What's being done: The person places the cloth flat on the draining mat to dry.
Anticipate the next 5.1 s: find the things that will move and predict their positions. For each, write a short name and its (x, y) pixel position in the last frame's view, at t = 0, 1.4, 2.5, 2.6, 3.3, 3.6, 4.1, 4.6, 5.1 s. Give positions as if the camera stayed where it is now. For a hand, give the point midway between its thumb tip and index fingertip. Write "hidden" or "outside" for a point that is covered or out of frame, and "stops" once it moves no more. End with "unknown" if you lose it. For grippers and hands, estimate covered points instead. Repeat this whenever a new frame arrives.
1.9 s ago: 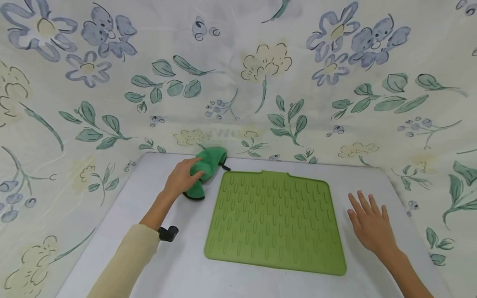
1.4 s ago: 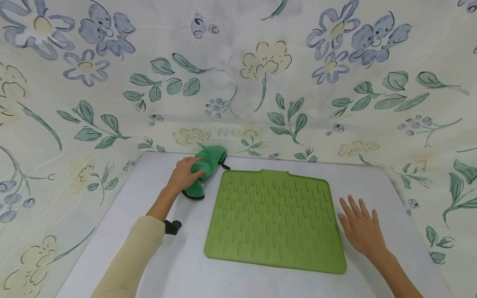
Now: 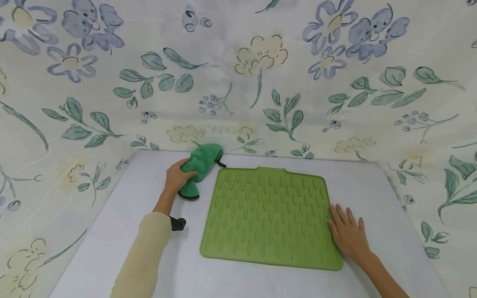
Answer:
green cloth with black trim: (200, 167) (221, 159) (272, 195) (273, 197) (278, 203) (277, 204) (277, 205) (275, 206) (272, 206)
left hand: (182, 164) (202, 157) (252, 190) (254, 191) (261, 204) (261, 205) (261, 203) (254, 194) (235, 186)

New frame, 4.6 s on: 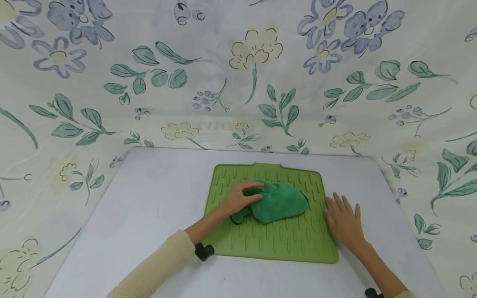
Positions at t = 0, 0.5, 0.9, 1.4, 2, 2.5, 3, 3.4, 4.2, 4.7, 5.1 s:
left hand: (250, 190) (231, 183) (228, 187) (230, 191) (227, 189) (229, 183) (232, 188) (226, 192) (218, 210) (215, 203) (217, 189)
right hand: (313, 202) (303, 196) (294, 195) (290, 199) (298, 199) (308, 198) (306, 210) (301, 203) (281, 191) (284, 191) (292, 190)

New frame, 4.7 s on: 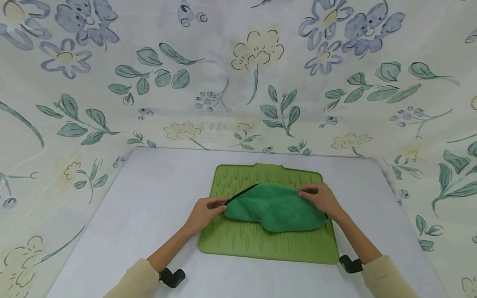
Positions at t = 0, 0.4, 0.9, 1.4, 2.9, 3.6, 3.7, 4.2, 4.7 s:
green cloth with black trim: (276, 208) (277, 204) (279, 206) (279, 209) (283, 200) (281, 209) stops
left hand: (216, 203) (219, 188) (224, 185) (221, 190) (224, 172) (222, 185) stops
right hand: (285, 191) (293, 190) (295, 196) (291, 191) (288, 182) (282, 194) stops

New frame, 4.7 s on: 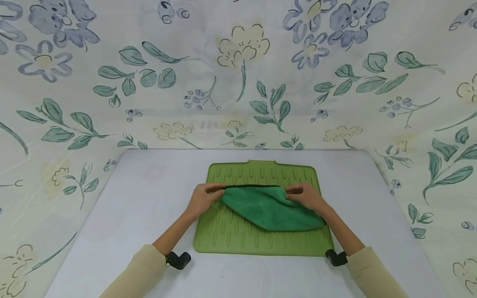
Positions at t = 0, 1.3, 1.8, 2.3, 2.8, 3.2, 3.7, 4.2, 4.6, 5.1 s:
green cloth with black trim: (273, 209) (281, 193) (280, 195) (280, 195) (279, 196) (279, 196) (279, 196) (279, 195) (278, 196) (279, 189)
left hand: (215, 187) (226, 160) (228, 165) (226, 166) (220, 172) (223, 186) (224, 184) (227, 184) (229, 183) (224, 169)
right hand: (272, 192) (287, 169) (284, 173) (286, 172) (295, 180) (301, 195) (303, 204) (302, 205) (301, 203) (307, 191)

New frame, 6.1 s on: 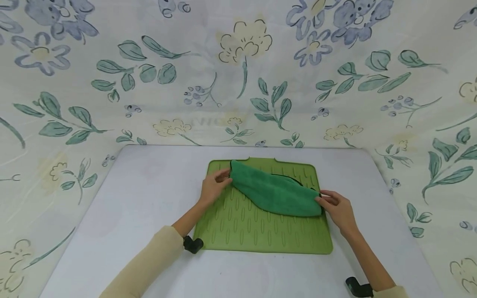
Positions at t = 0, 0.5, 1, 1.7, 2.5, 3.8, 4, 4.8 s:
green cloth with black trim: (275, 191) (275, 191) (275, 189) (275, 189) (273, 195) (273, 196) (270, 197) (262, 206)
left hand: (220, 174) (220, 178) (222, 175) (217, 168) (216, 186) (213, 175) (210, 175) (204, 188)
right hand: (305, 194) (305, 207) (307, 201) (309, 197) (305, 211) (310, 207) (307, 209) (295, 218)

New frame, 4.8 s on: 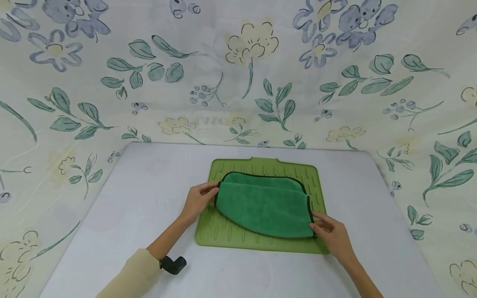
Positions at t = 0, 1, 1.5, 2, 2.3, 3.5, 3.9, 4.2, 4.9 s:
left hand: (207, 186) (205, 205) (203, 204) (203, 208) (201, 197) (216, 172) (218, 174) (218, 174) (220, 167)
right hand: (297, 217) (298, 230) (301, 228) (299, 234) (300, 227) (292, 185) (290, 185) (289, 184) (292, 175)

